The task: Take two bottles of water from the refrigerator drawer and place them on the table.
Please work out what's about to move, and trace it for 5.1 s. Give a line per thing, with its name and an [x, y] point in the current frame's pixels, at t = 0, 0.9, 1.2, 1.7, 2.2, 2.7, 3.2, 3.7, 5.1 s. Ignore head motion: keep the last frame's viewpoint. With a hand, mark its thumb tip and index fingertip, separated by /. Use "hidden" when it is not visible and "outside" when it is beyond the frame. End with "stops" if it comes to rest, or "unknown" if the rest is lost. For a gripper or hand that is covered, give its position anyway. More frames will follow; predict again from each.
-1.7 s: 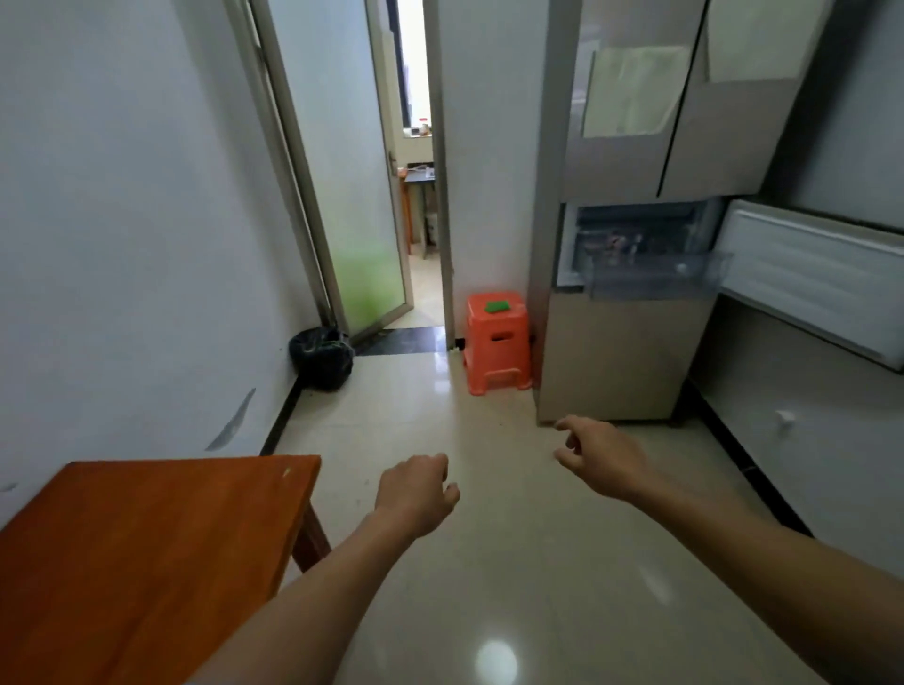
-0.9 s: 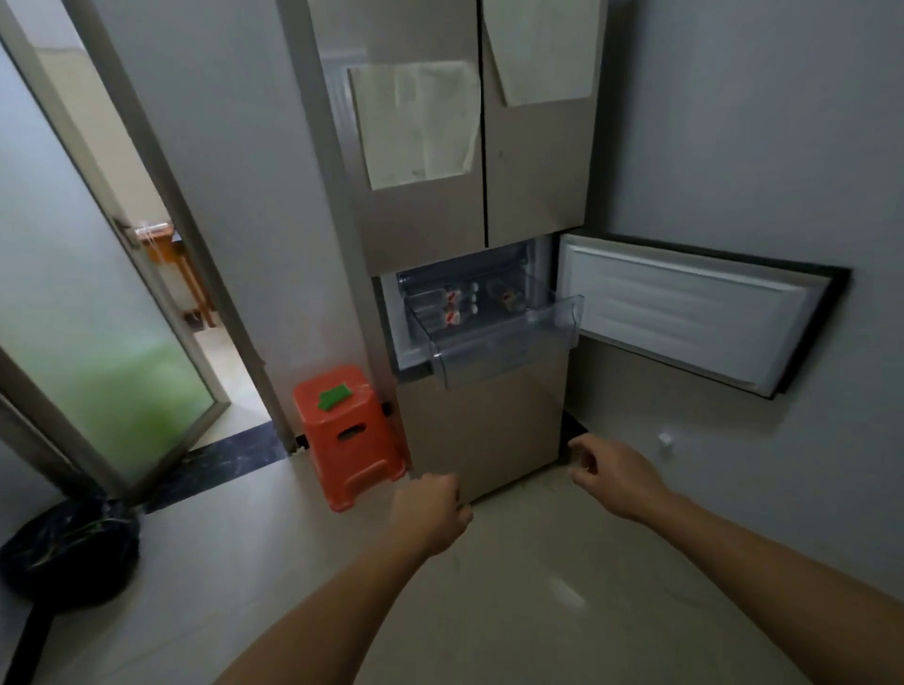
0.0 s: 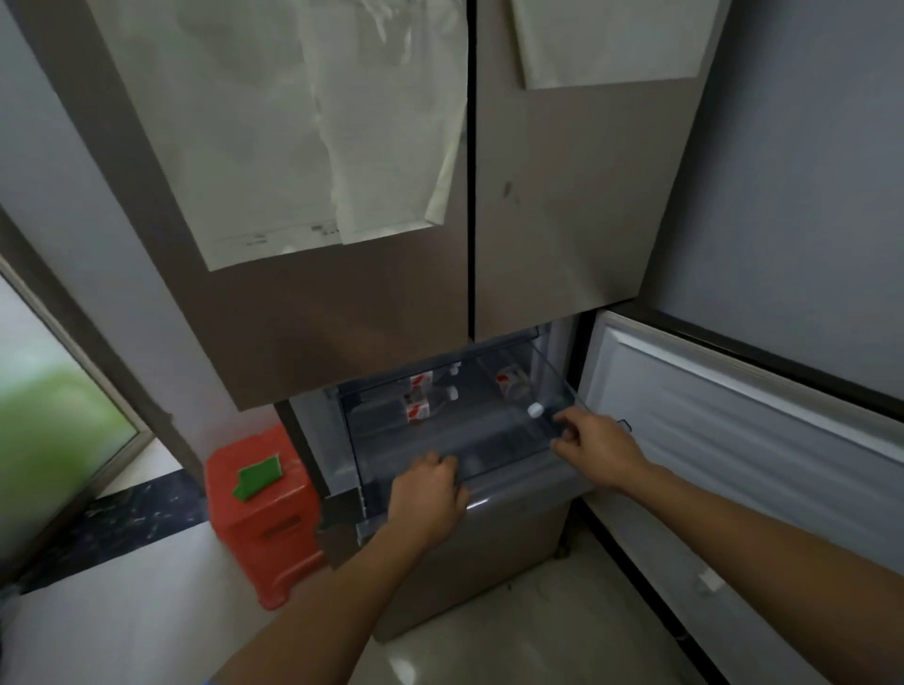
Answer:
clear water bottle with red label: [514, 384] [504, 398] [498, 410] [497, 422] [490, 426] [419, 465] [411, 470] [420, 472] hidden
clear water bottle with red label: [410, 410] [410, 410] [410, 410] [410, 410] [410, 410] [410, 410] [416, 426] [446, 430] hidden
left hand: [466, 478]/[454, 473] [469, 453]/[452, 473] [466, 454]/[448, 472] [465, 457]/[446, 473] [467, 403]/[453, 418] [400, 442]/[377, 449] [379, 458]/[359, 466] [402, 450]/[381, 453] unknown
right hand: [552, 443]/[555, 420] [500, 427]/[508, 410] [507, 404]/[505, 391] [511, 436]/[502, 414] [488, 456]/[473, 426] [450, 401]/[457, 400] [433, 424]/[436, 430] [470, 408]/[480, 427] unknown

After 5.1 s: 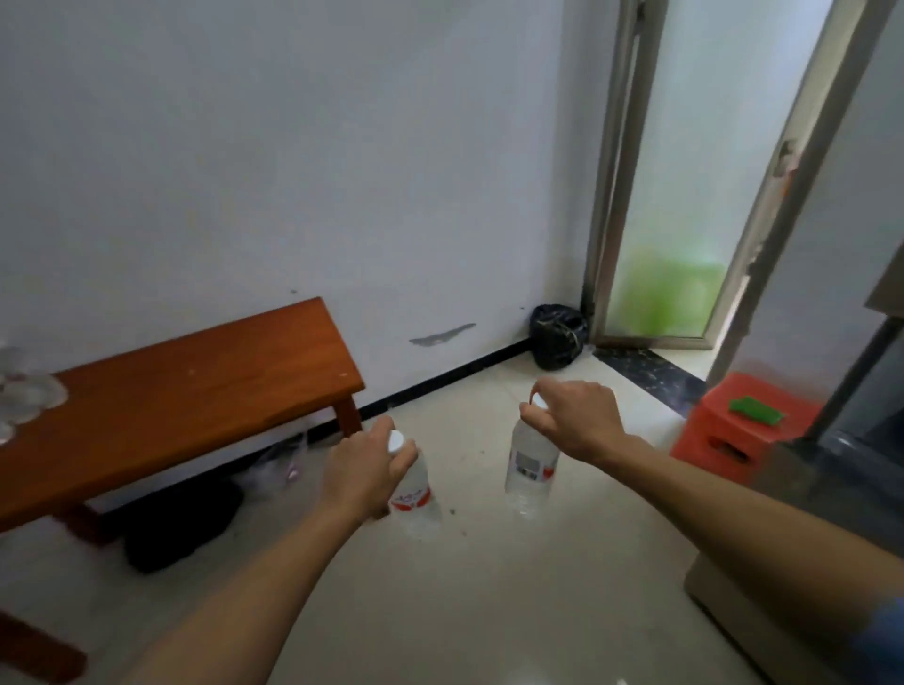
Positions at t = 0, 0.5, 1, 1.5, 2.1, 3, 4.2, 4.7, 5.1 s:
clear water bottle with red label: [411, 491] [59, 533] outside outside outside outside hidden hidden hidden
clear water bottle with red label: [531, 463] [179, 461] [67, 398] [12, 379] [16, 343] outside hidden hidden hidden
left hand: [414, 436]/[393, 439] [59, 474]/[36, 489] outside outside outside outside [251, 434]/[266, 425] [481, 418]/[487, 412] [676, 468]/[683, 464]
right hand: [521, 397]/[539, 397] [185, 406]/[217, 406] [58, 371]/[88, 366] [6, 355]/[33, 351] [19, 331]/[36, 328] [22, 341]/[34, 329] [285, 476]/[319, 469] [532, 490]/[568, 497] [777, 589]/[819, 601]

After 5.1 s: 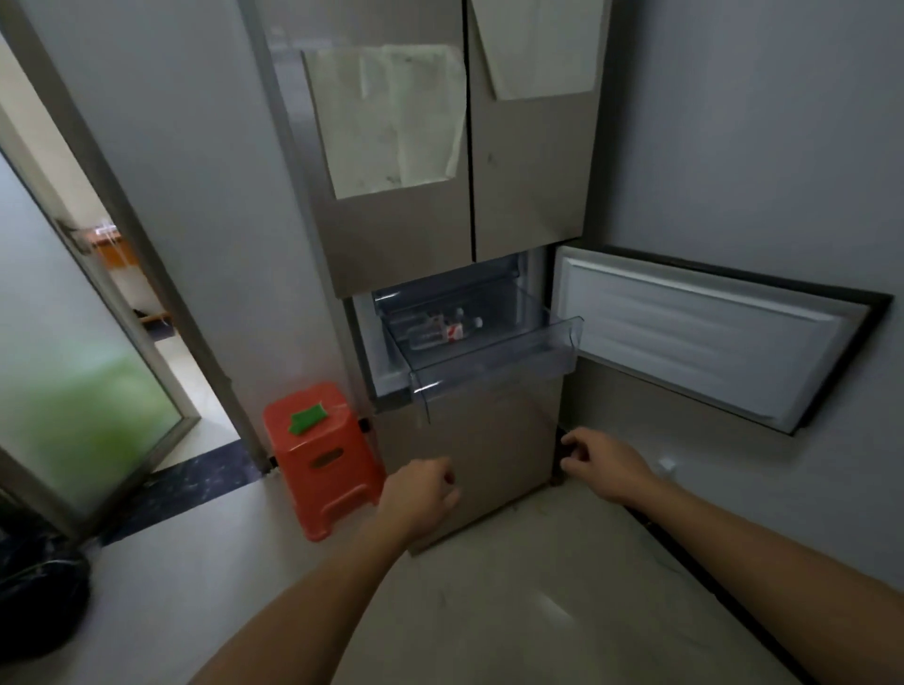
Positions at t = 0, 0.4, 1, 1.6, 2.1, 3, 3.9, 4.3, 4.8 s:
clear water bottle with red label: [442, 335] [442, 335] [442, 335] [446, 337] [457, 353] [461, 344] [447, 350] [452, 329] [446, 327]
clear water bottle with red label: [428, 321] [428, 321] [428, 321] [428, 321] [428, 321] [455, 328] [485, 322] [497, 310] [499, 306]
left hand: [459, 487]/[451, 480] [467, 377]/[461, 377] [450, 349]/[443, 355] [440, 346]/[433, 360] [439, 349]/[436, 360] [451, 355]/[441, 359] [474, 358]/[470, 337] [466, 337]/[451, 317] [445, 303]/[429, 307]
right hand: [561, 463]/[561, 444] [535, 342]/[535, 331] [493, 322]/[494, 320] [474, 337]/[475, 335] [485, 358]/[493, 360] [471, 336]/[474, 333] [504, 331]/[503, 328] [512, 296]/[517, 302] [492, 279]/[499, 279]

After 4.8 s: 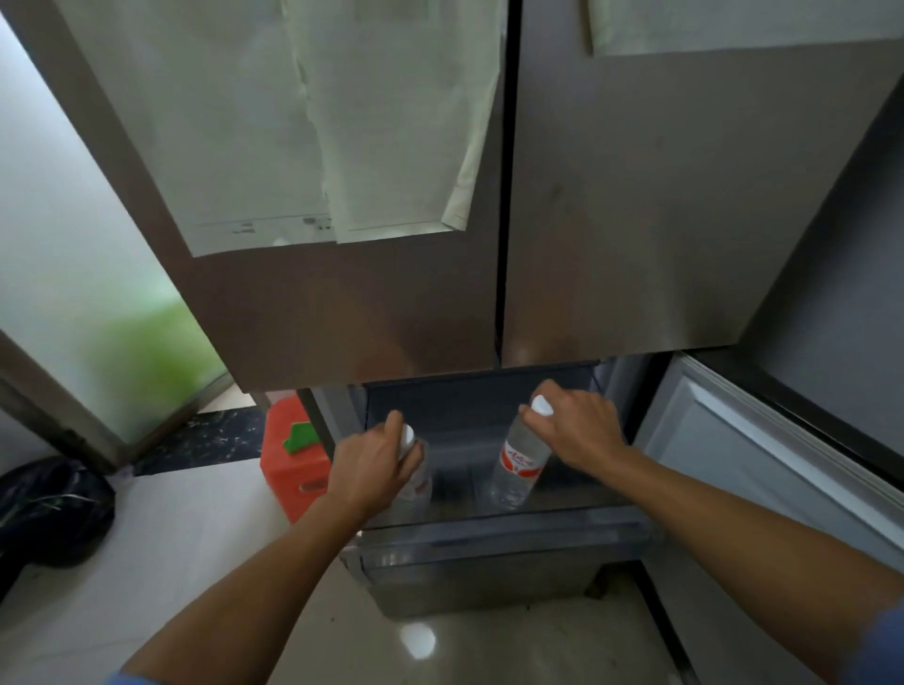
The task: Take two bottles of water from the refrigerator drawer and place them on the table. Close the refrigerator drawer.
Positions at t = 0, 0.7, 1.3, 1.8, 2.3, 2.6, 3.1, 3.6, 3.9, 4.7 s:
clear water bottle with red label: [411, 476] outside hidden hidden hidden hidden hidden hidden hidden hidden
clear water bottle with red label: [523, 455] outside hidden hidden hidden hidden hidden hidden hidden hidden
left hand: [423, 433]/[398, 426] outside unknown
right hand: [522, 402]/[541, 399] outside/[329, 681] unknown

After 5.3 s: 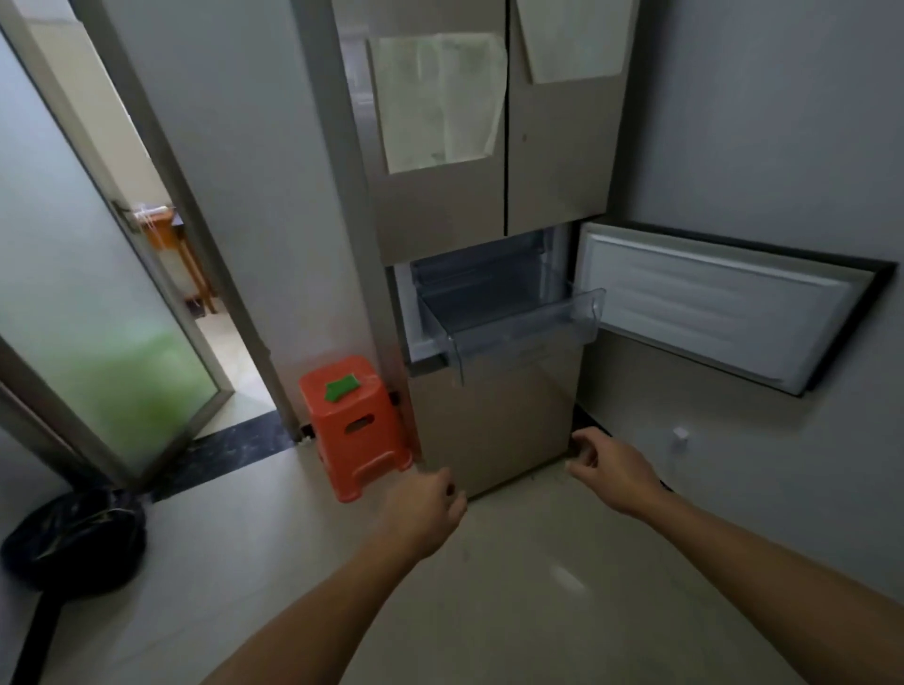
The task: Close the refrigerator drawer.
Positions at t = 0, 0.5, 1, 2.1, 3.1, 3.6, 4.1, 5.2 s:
clear plastic refrigerator drawer: [506, 314] [506, 314] [505, 310] [488, 293] [501, 273] stops
refrigerator compartment door with white lining: [720, 306] [720, 306] [720, 306] [720, 306] [720, 306] [720, 289] [675, 330] [525, 283]
left hand: [465, 488]/[449, 490] [508, 356]/[497, 376] [479, 329]/[490, 342] [450, 292]/[455, 296] [552, 274]/[552, 279] [594, 302]/[588, 307] [579, 330]/[576, 337] [423, 283]/[416, 286]
right hand: [566, 463]/[572, 435] [572, 333]/[580, 329] [583, 309]/[578, 311] [528, 274]/[520, 277] [642, 214]/[639, 212] [715, 235]/[720, 241] [657, 260]/[657, 273] [490, 282]/[489, 272]

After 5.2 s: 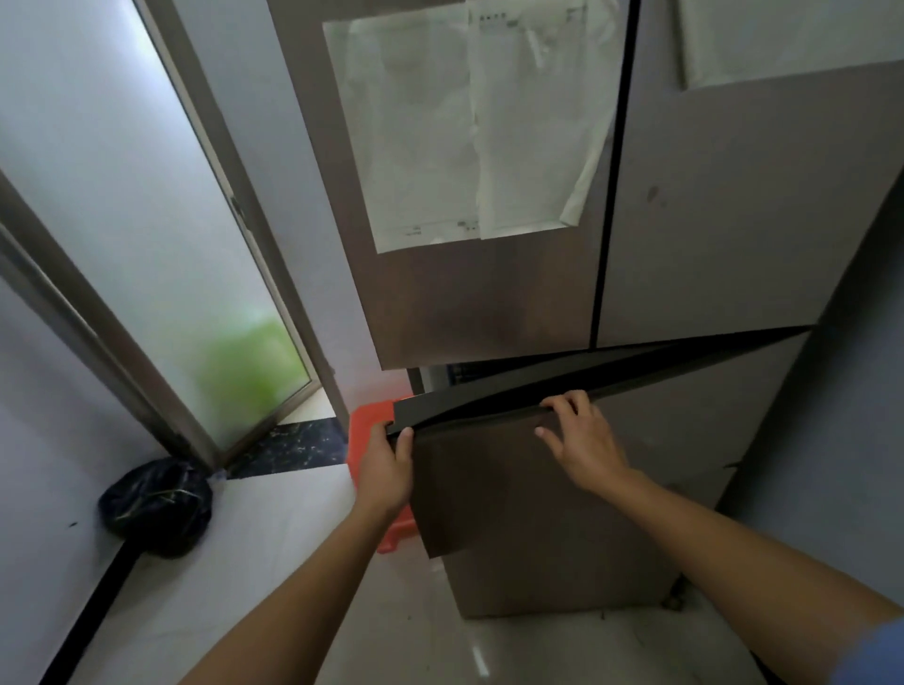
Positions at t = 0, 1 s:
refrigerator compartment door with white lining: [600, 445] [589, 423]
left hand: [408, 427]/[404, 422] [405, 369]/[388, 366]
right hand: [537, 428]/[545, 404] [535, 383]/[548, 381]

